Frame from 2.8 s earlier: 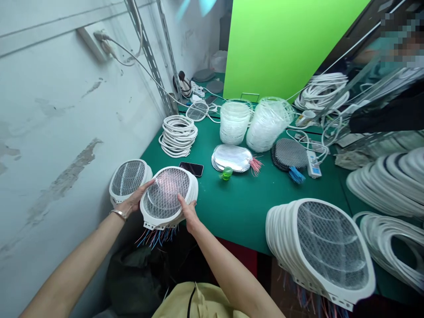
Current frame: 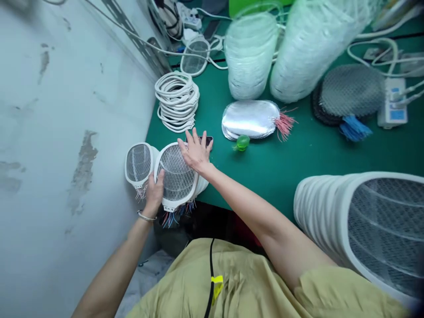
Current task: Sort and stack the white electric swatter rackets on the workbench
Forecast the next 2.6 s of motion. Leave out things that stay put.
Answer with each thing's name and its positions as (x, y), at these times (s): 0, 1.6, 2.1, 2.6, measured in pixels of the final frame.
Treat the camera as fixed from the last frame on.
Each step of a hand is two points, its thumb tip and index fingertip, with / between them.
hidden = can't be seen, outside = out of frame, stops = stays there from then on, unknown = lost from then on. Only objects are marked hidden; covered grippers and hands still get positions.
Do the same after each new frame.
stack of white swatter racket heads: (177, 174) (210, 181) (207, 179) (170, 183)
left hand: (162, 170)/(159, 170) (179, 171)/(192, 172) (166, 172)/(181, 167) (170, 182)/(163, 166)
right hand: (182, 142)/(187, 132) (218, 169)/(214, 176) (226, 168)/(232, 163) (197, 141)/(206, 132)

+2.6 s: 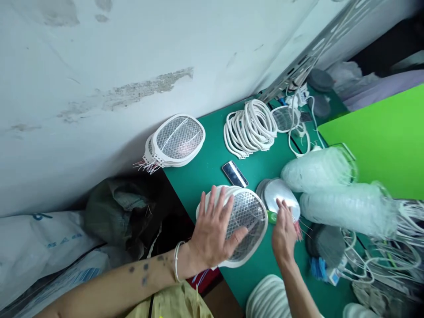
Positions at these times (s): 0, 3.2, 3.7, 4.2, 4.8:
stack of white swatter racket heads: (237, 225) hidden hidden outside outside

